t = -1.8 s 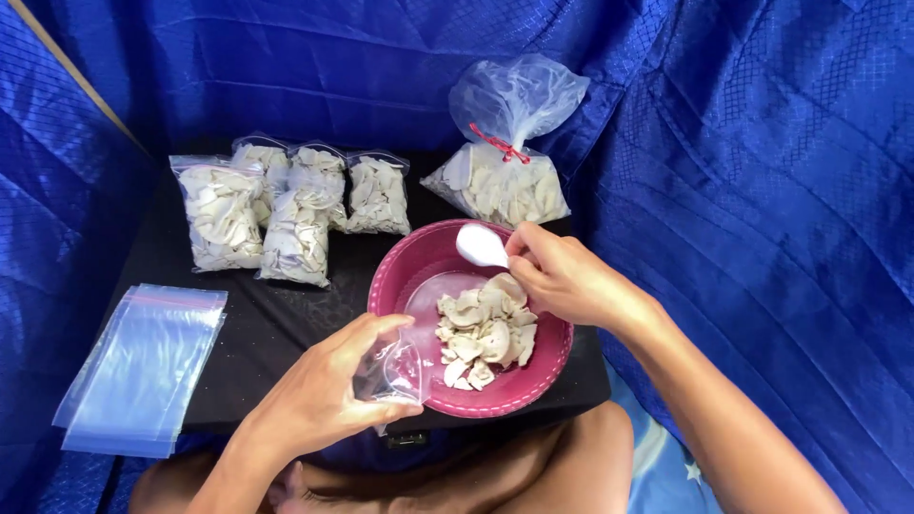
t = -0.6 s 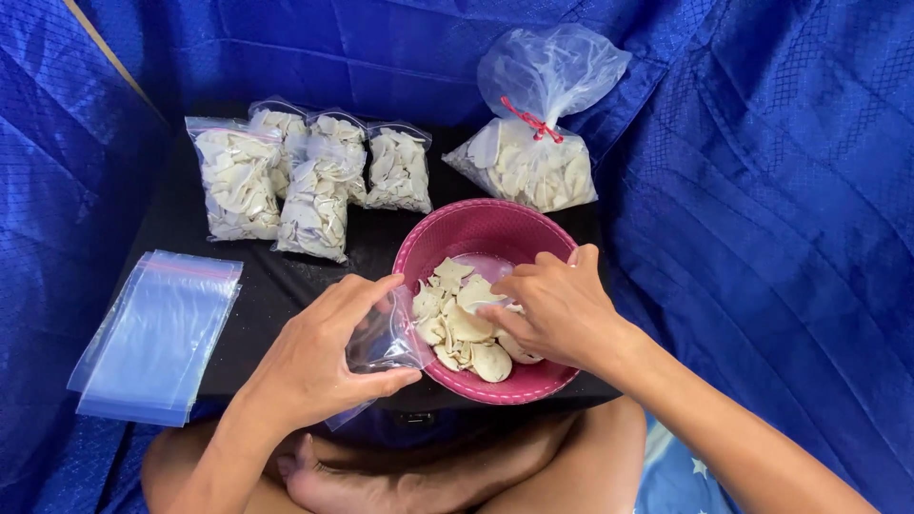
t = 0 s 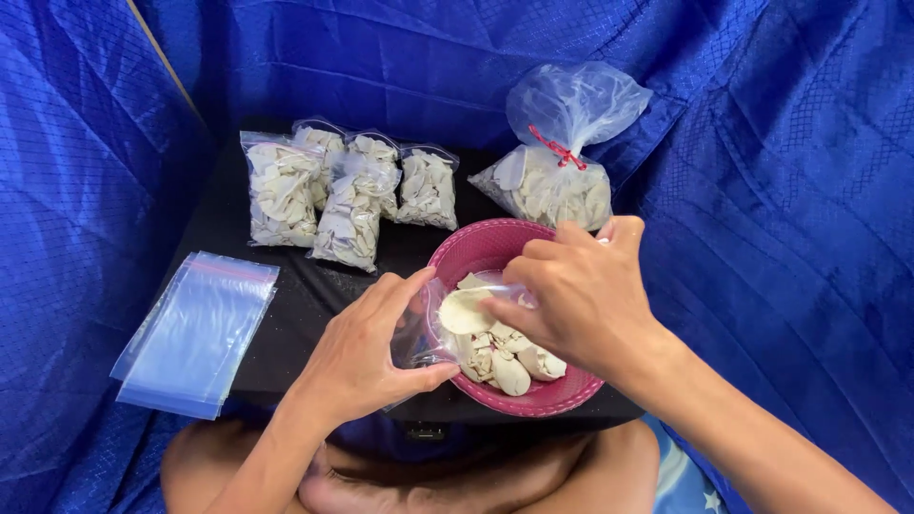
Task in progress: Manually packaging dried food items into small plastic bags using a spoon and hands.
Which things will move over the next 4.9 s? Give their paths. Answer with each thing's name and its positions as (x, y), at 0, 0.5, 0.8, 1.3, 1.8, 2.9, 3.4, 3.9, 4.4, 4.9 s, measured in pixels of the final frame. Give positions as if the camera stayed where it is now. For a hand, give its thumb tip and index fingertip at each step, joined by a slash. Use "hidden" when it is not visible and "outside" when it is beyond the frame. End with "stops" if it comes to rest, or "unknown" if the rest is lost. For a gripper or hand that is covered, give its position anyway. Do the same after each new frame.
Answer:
white plastic spoon: (503, 296) (426, 328) (469, 263) (435, 285) (439, 275) (527, 305) (487, 281) (429, 304) (418, 307) (553, 341)
small clear zip bag: (421, 336) (409, 350) (396, 341) (403, 344) (401, 327) (429, 333) (432, 327) (399, 366) (399, 312) (427, 342)
left hand: (449, 375)/(433, 273) (450, 355)/(422, 250) (407, 310)/(367, 232) (396, 309)/(364, 233) (438, 348)/(354, 239) (458, 369)/(418, 250) (467, 357)/(417, 250) (390, 310)/(398, 309) (387, 279)/(395, 276) (425, 285)/(440, 291)
right hand: (484, 300)/(522, 296) (453, 318)/(460, 320) (493, 259)/(493, 265) (431, 316)/(445, 334) (426, 306)/(429, 323) (510, 319)/(543, 302) (471, 285)/(515, 269) (428, 311)/(455, 287) (431, 289)/(459, 285) (576, 323)/(588, 328)

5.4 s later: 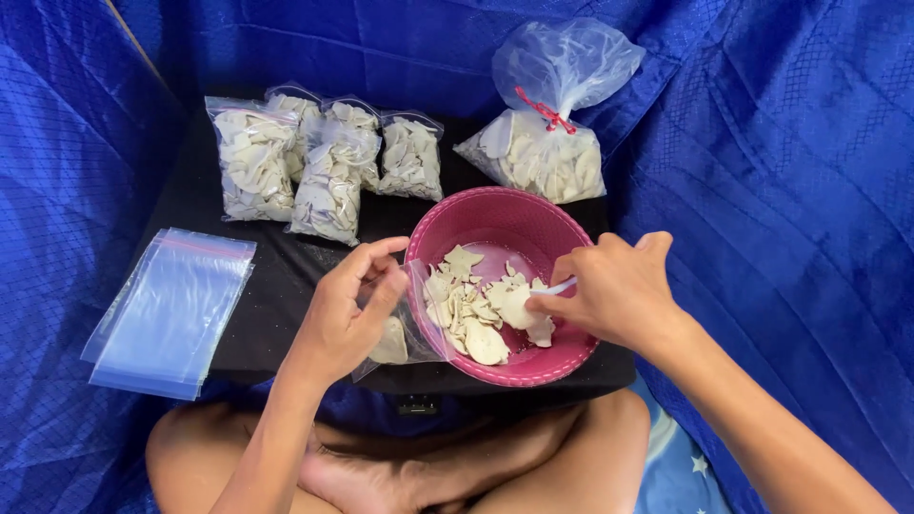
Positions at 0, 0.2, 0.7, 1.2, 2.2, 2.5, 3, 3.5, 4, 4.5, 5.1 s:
white plastic spoon: (548, 290) (549, 264) (442, 292) (372, 290) (357, 239) (398, 241) (531, 318) (517, 300) (444, 273) (403, 316) (543, 267)
small clear zip bag: (401, 326) (406, 331) (414, 325) (357, 321) (352, 271) (380, 270) (406, 319) (402, 309) (419, 308) (399, 343) (382, 306)
left hand: (405, 275)/(412, 249) (451, 400)/(402, 246) (443, 367)/(420, 264) (356, 264)/(373, 261) (339, 262)/(323, 212) (420, 271)/(372, 208) (446, 367)/(424, 251) (449, 359)/(406, 247) (455, 344)/(407, 253) (392, 295)/(404, 288) (375, 264)/(381, 250)
right hand: (534, 300)/(566, 295) (534, 276)/(565, 277) (428, 304)/(466, 277) (384, 301)/(403, 271) (376, 255)/(374, 255) (413, 272)/(407, 264) (556, 304)/(563, 306) (501, 316)/(532, 303) (450, 282)/(483, 251) (420, 295)/(434, 283) (579, 250)/(582, 263)

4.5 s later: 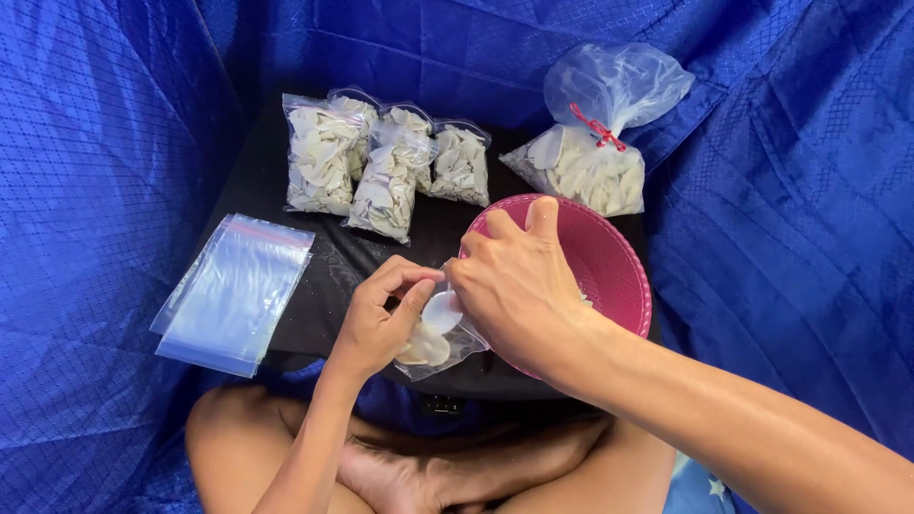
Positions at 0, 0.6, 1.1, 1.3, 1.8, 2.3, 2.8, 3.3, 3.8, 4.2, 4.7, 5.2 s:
white plastic spoon: (444, 308) (571, 278) (505, 299) (504, 301) (533, 275) (462, 277) (449, 274) (458, 171) (390, 240) (393, 261) (435, 261) (457, 249)
small clear zip bag: (434, 336) (419, 300) (433, 295) (428, 296) (420, 292) (431, 289) (421, 303) (388, 259) (386, 278) (332, 244) (324, 257) (388, 258)
left hand: (432, 289)/(443, 284) (417, 259)/(422, 247) (469, 338)/(438, 243) (466, 347)/(428, 244) (464, 343)/(424, 247) (475, 335)/(428, 240) (424, 263)/(427, 261) (341, 213)/(352, 215) (368, 272)/(363, 233) (331, 265)/(330, 250) (335, 269)/(332, 264) (396, 294)/(375, 254)
right hand: (462, 290)/(475, 280) (607, 263)/(609, 276) (529, 297)/(541, 307) (522, 301)/(521, 310) (551, 276)/(543, 281) (475, 273)/(502, 275) (478, 264)/(498, 274) (431, 238)/(452, 216) (406, 251)/(399, 249) (373, 292)/(394, 230) (402, 294)/(394, 299) (415, 272)/(411, 275)

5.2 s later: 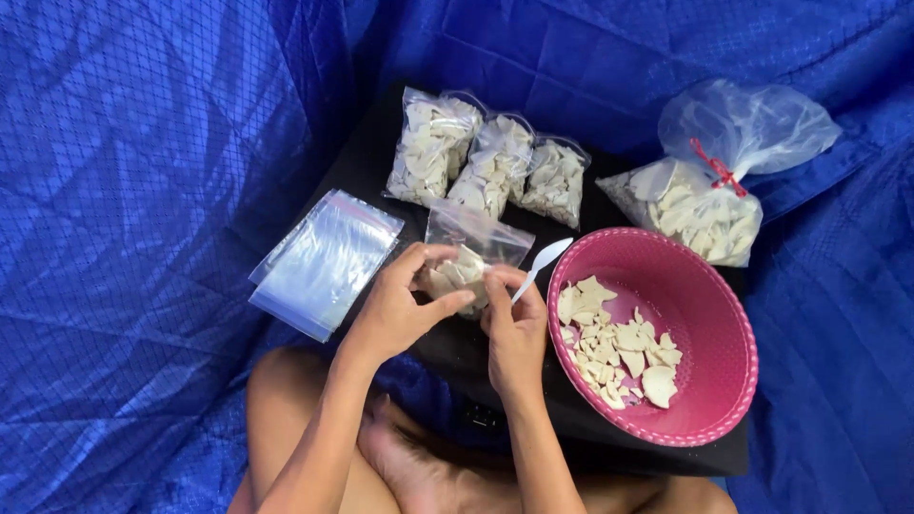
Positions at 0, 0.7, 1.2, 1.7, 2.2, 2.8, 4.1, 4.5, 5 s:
white plastic spoon: (538, 266) (530, 268) (540, 288) (474, 270) (502, 270) (505, 276) (682, 290) (624, 300) (619, 345)
small clear zip bag: (468, 261) (469, 269) (431, 259) (409, 301) (429, 286) (438, 281) (516, 292) (527, 294) (523, 296)
left hand: (471, 298)/(457, 255) (442, 271)/(420, 228) (391, 293)/(359, 251) (342, 287)/(363, 244) (384, 292)/(395, 254) (389, 274)/(398, 234) (539, 317)/(530, 240) (558, 332)/(544, 237) (563, 341)/(532, 241)
right hand: (491, 280)/(486, 283) (486, 276)/(480, 280) (481, 286)/(500, 253) (469, 299)/(460, 297) (489, 294)/(473, 307) (489, 302)/(476, 306) (692, 321)/(670, 284) (653, 320)/(631, 306) (657, 374)/(614, 354)

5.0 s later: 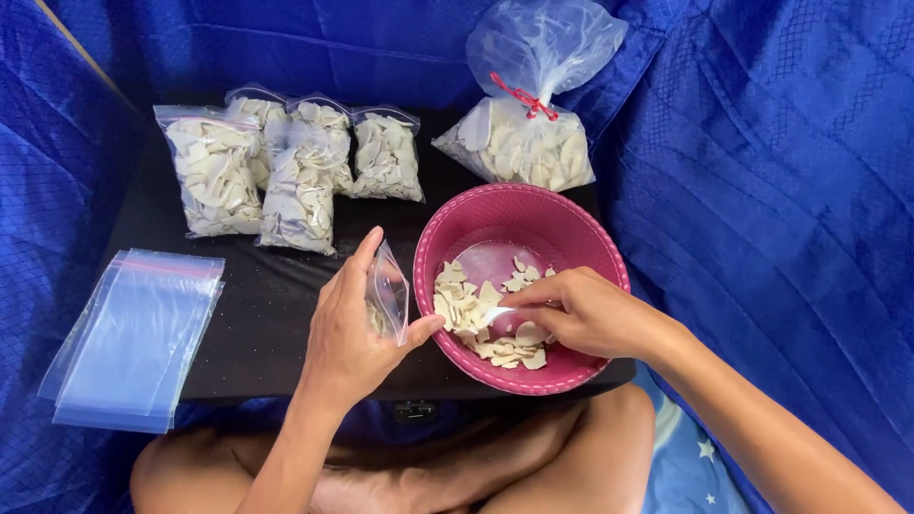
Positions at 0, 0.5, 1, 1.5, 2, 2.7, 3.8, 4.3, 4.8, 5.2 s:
white plastic spoon: (496, 311) (499, 284) (477, 255) (504, 317) (505, 305) (408, 285) (500, 301) stops
small clear zip bag: (386, 297) (389, 306) (402, 307) (396, 305) (395, 308) (401, 307) (292, 360) (339, 303) (318, 293) (322, 297)
left hand: (442, 326)/(375, 235) (446, 338)/(389, 258) (452, 336)/(399, 255) (448, 333)/(396, 255) (450, 340)/(393, 259) (457, 339)/(393, 250) (252, 313)/(242, 204) (371, 346)/(321, 250) (269, 298)/(296, 276) (292, 302)/(306, 301)
right hand: (545, 321)/(504, 314) (551, 293)/(522, 282) (547, 266)/(535, 266) (528, 322)/(523, 334) (533, 316)/(508, 308) (457, 278)/(461, 284) (321, 333)/(315, 322) (347, 291)/(363, 286) (327, 306)/(329, 278) (340, 285)/(335, 267)

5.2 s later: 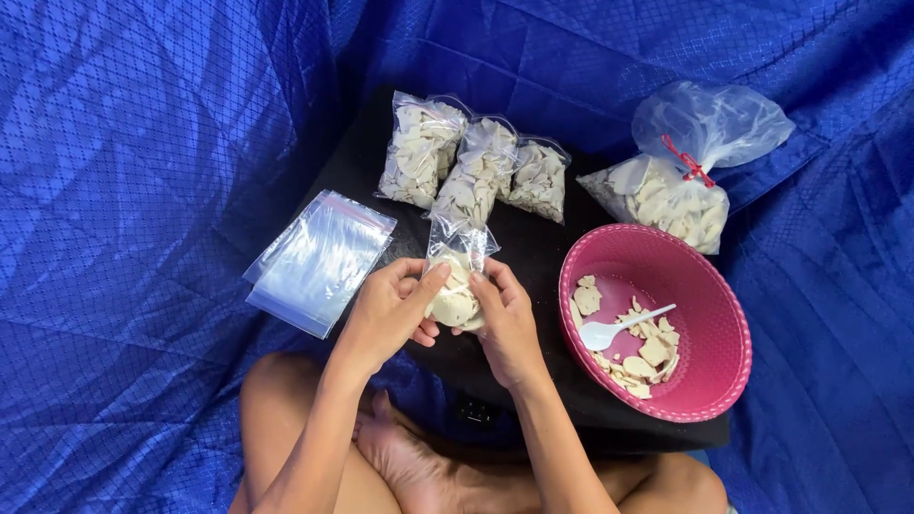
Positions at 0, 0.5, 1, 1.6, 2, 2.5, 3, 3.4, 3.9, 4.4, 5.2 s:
small clear zip bag: (456, 277) (463, 272) (453, 273) (457, 260) (463, 240) (439, 262) (437, 283) (430, 288) (424, 290) (418, 297) (429, 269)
left hand: (445, 270)/(437, 277) (447, 270)/(437, 262) (416, 257)/(434, 239) (420, 258)/(432, 239) (416, 262)/(435, 241) (404, 244)/(424, 251) (398, 240)/(430, 238) (400, 251)/(427, 244) (379, 244)/(412, 236) (374, 244)/(406, 236) (363, 245)/(394, 229)
right hand: (475, 272)/(466, 259) (482, 272)/(474, 258) (478, 274)/(471, 261) (476, 271)/(474, 262) (458, 260)/(476, 268) (501, 271)/(470, 287) (458, 291)/(450, 274) (444, 290)/(440, 284) (446, 292)/(434, 278) (431, 294)/(427, 298) (459, 264)/(455, 268)

